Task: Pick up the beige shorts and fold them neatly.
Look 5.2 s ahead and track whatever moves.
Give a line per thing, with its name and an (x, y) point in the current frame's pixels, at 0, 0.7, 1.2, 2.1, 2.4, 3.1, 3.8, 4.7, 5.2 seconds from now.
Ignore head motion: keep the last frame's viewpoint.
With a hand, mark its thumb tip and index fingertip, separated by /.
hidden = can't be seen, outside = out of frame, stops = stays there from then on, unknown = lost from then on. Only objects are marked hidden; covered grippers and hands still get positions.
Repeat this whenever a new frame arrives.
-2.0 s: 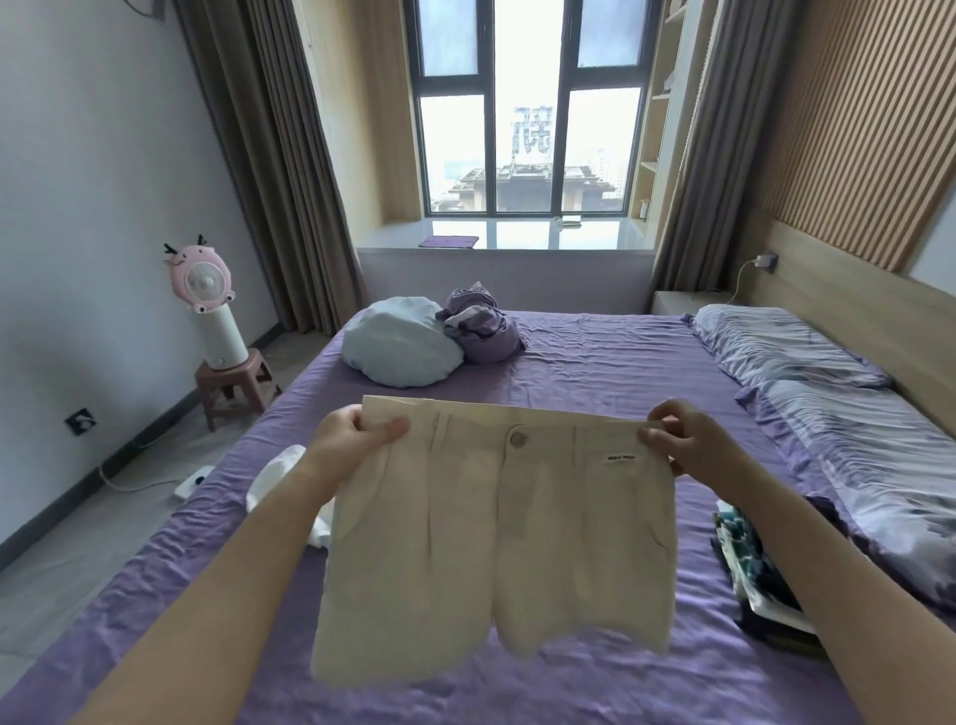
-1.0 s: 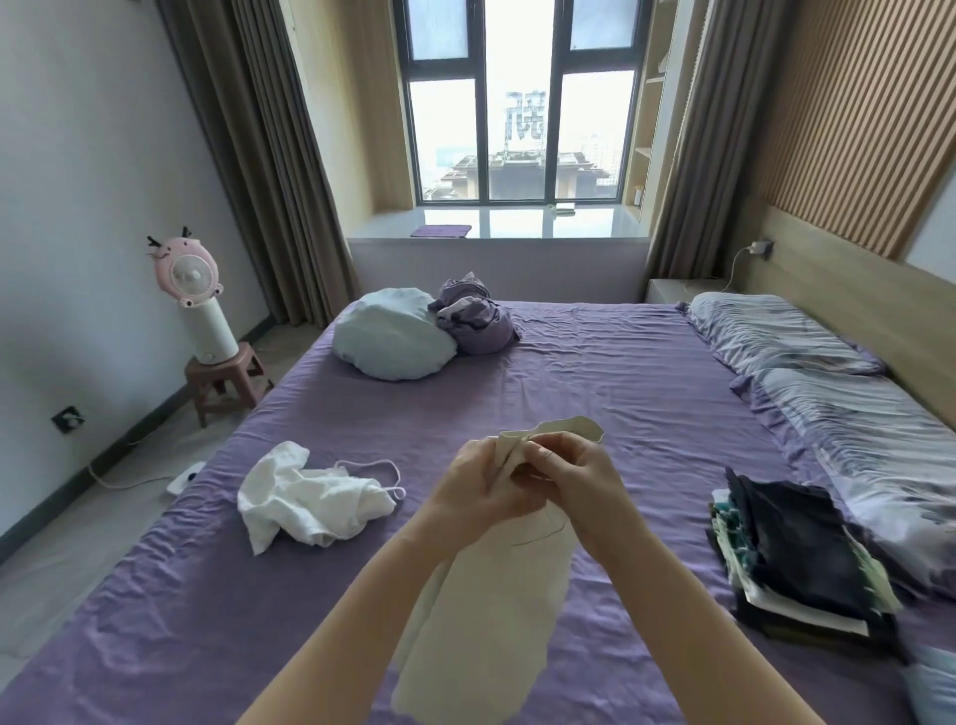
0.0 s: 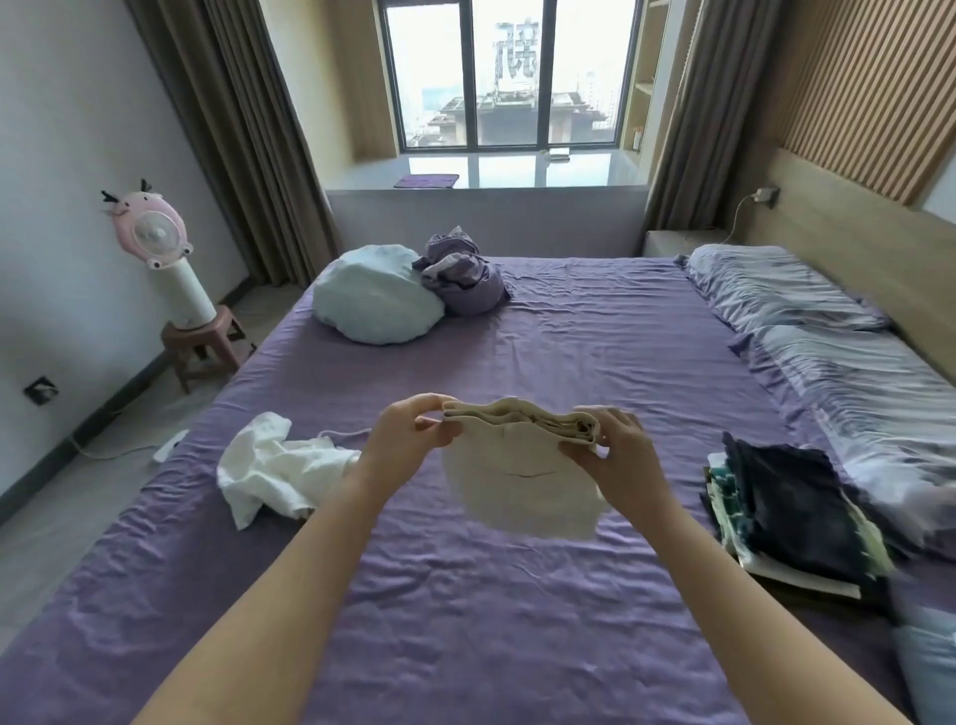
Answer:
beige shorts: (523, 471) (510, 613) (508, 623) (525, 603) (529, 587) (519, 583) (521, 591) (526, 607) (519, 628)
left hand: (460, 426)/(461, 411) (455, 705)/(467, 687) (459, 596)/(452, 583) (526, 564)/(519, 533) (571, 509)/(576, 489) (561, 509)/(563, 511) (548, 529)/(553, 524) (519, 551)/(506, 524) (520, 574)/(510, 536)
right hand: (564, 445)/(566, 419) outside (547, 615)/(567, 585) (573, 559)/(579, 539) (575, 535)/(573, 521) (570, 554)/(574, 551) (603, 543)/(601, 548) (619, 558)/(620, 553) (557, 574)/(568, 546)

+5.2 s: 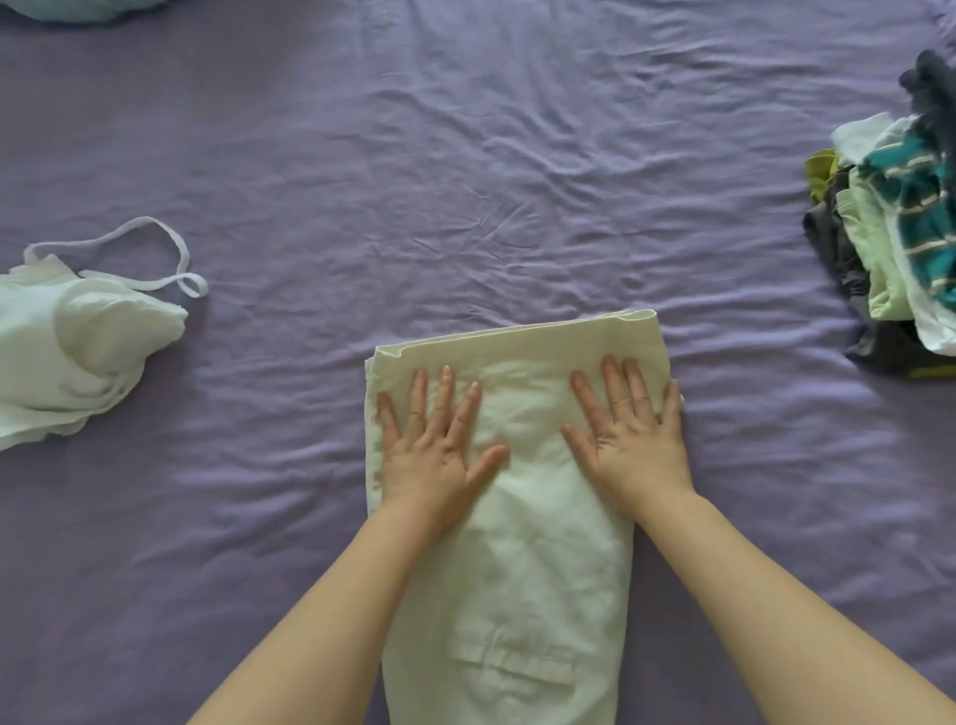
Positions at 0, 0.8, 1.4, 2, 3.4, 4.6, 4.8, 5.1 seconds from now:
beige shorts: (515, 531) (509, 552) (518, 523) (504, 444) (819, 469) outside outside outside
left hand: (501, 441)/(471, 377) (468, 676)/(395, 600) (339, 588)/(399, 560) (410, 371)/(399, 405) (667, 397)/(659, 375) outside outside outside
right hand: (567, 422)/(580, 367) (546, 708)/(563, 612) (662, 559)/(599, 563) (546, 395)/(590, 346) outside outside outside outside

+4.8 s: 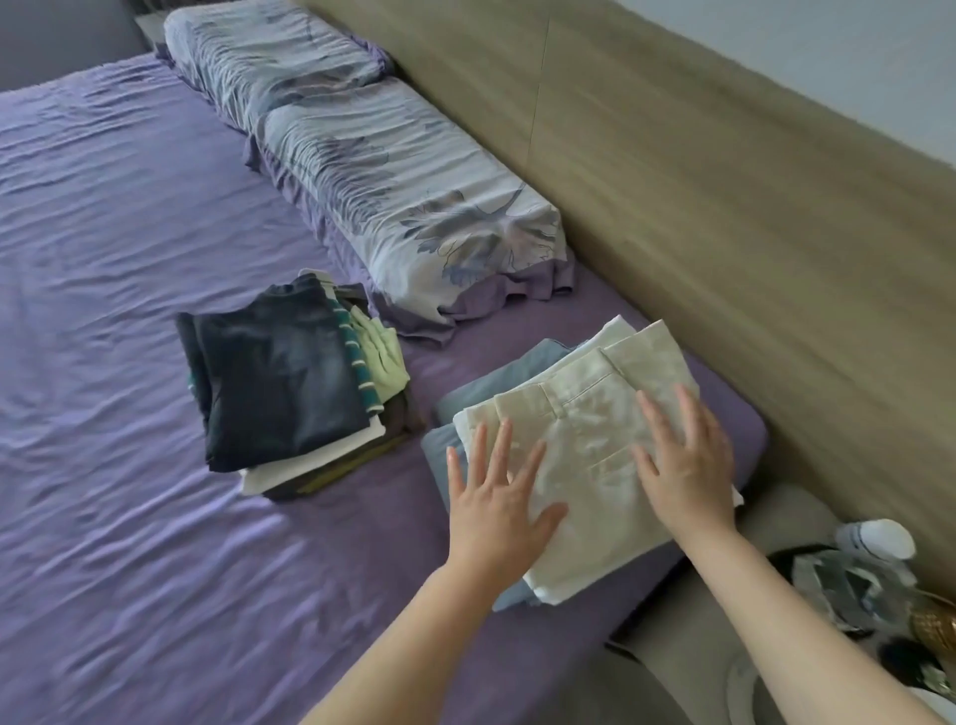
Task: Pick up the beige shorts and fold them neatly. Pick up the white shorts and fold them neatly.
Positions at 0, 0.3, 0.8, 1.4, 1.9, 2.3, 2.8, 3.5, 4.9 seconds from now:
left hand: (560, 498)/(539, 429) (550, 507)/(522, 441) (379, 579)/(357, 528) outside unknown
right hand: (641, 450)/(647, 399) (583, 454)/(591, 413) (428, 530)/(444, 471) outside unknown

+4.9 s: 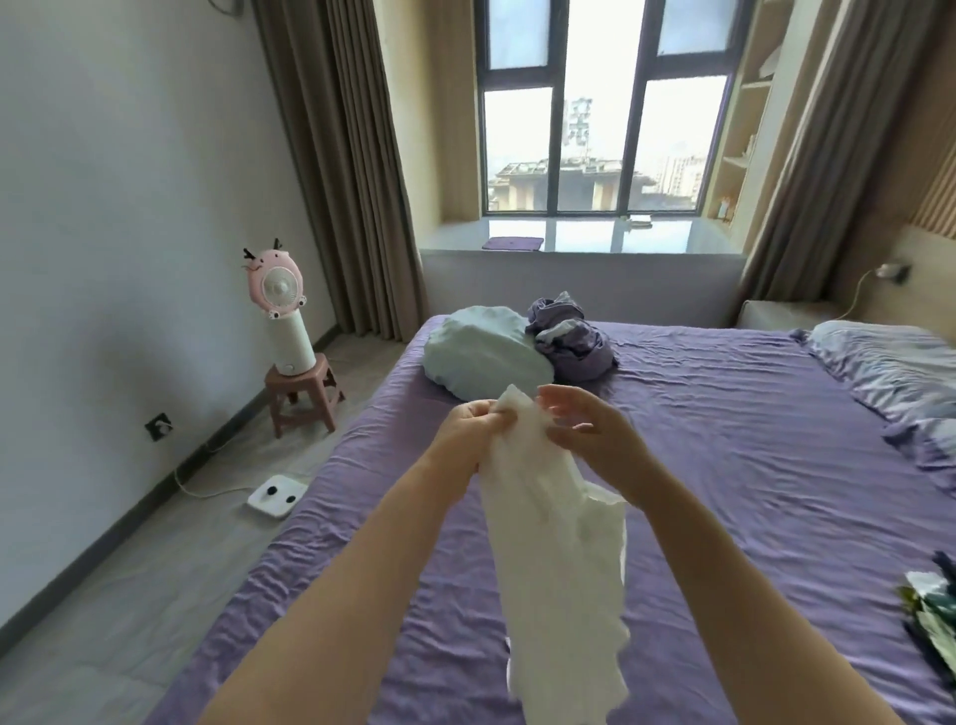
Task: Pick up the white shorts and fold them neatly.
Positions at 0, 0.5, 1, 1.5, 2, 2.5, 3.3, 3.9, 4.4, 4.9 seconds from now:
white drawstring shorts: (556, 561) (456, 604) (537, 708) outside outside outside outside (660, 697) (656, 721) (668, 709)
left hand: (515, 414)/(523, 417) (391, 416)/(405, 414) (409, 486)/(422, 478) (585, 554)/(580, 579) (629, 688)/(631, 697) (586, 638)/(588, 654) (584, 646)/(549, 610) (581, 571)/(571, 555) (535, 662)/(527, 674) (570, 643)/(566, 640)
right hand: (545, 434)/(537, 394) (545, 528)/(571, 534) (654, 593)/(659, 589) (859, 638)/(894, 706) outside (777, 698)/(769, 673) (708, 679)/(724, 655) (720, 599)/(733, 584) outside outside/(665, 709)

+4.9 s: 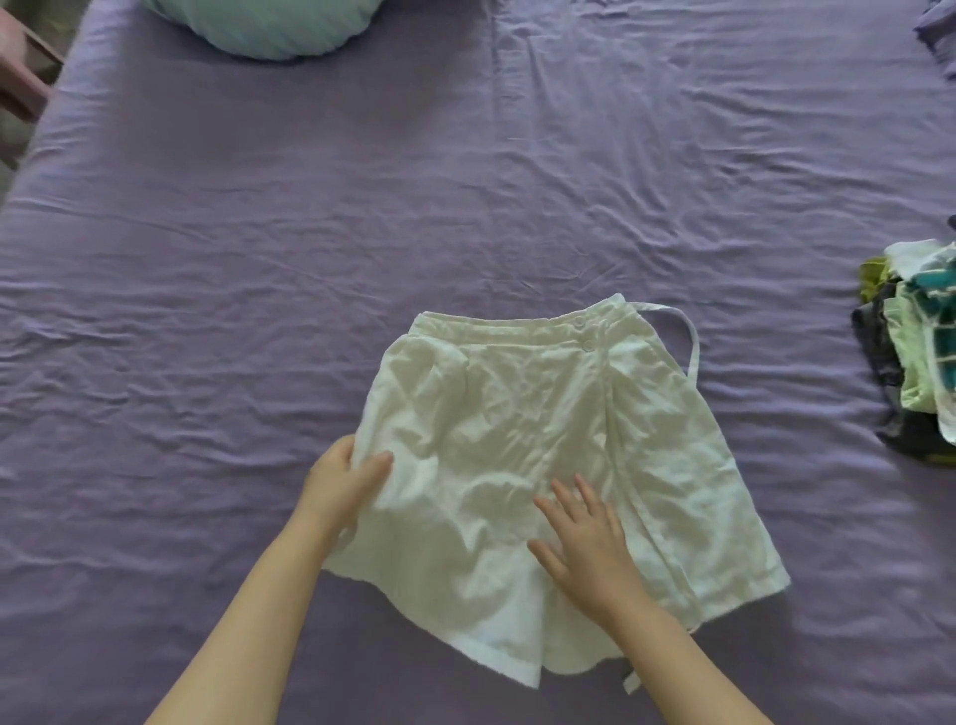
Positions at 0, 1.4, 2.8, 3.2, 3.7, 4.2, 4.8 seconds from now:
white drawstring shorts: (538, 478) (654, 492) (676, 483) (668, 491) (672, 495) (639, 491) (624, 482)
left hand: (389, 448)/(387, 441) (673, 337)/(628, 294) (614, 575)/(611, 521) (644, 570)/(629, 537) (627, 569)/(631, 545) (546, 574)/(519, 568) (607, 575)/(610, 515)
right hand: (526, 532)/(532, 483) (764, 506)/(755, 495) (652, 605)/(646, 544) (742, 526)/(727, 517) (736, 533)/(721, 522) (595, 645)/(573, 607) (734, 544)/(715, 500)

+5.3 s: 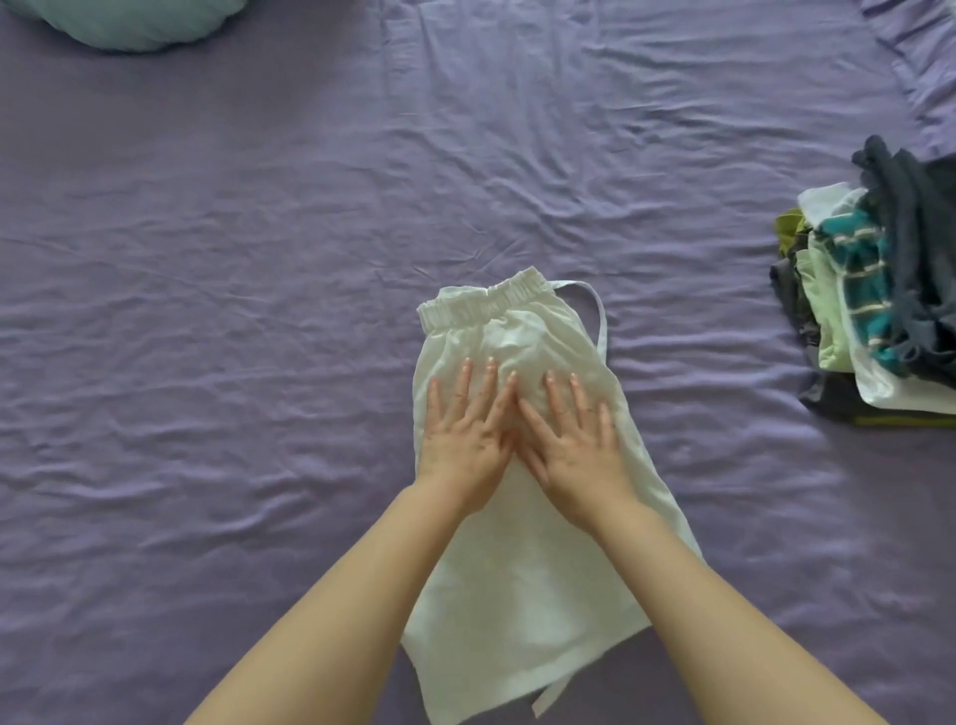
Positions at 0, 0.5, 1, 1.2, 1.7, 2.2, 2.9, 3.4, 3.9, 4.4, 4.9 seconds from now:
white drawstring shorts: (526, 493) (511, 471) (527, 488) (531, 535) (547, 543) (557, 547) (559, 566) (796, 688) outside outside outside
left hand: (515, 422)/(508, 366) (463, 332)/(431, 290) (513, 334)/(513, 308) (520, 434)/(531, 405) (558, 623)/(572, 612) (519, 612)/(493, 569) (490, 608)/(467, 579) (659, 715)/(621, 641) outside outside outside
right hand: (519, 440)/(521, 385) (508, 385)/(503, 338) (539, 351)/(517, 248) (554, 426)/(531, 382) (638, 606)/(615, 582) (635, 581)/(644, 553) (626, 553)/(649, 530) (937, 714)/outside unknown

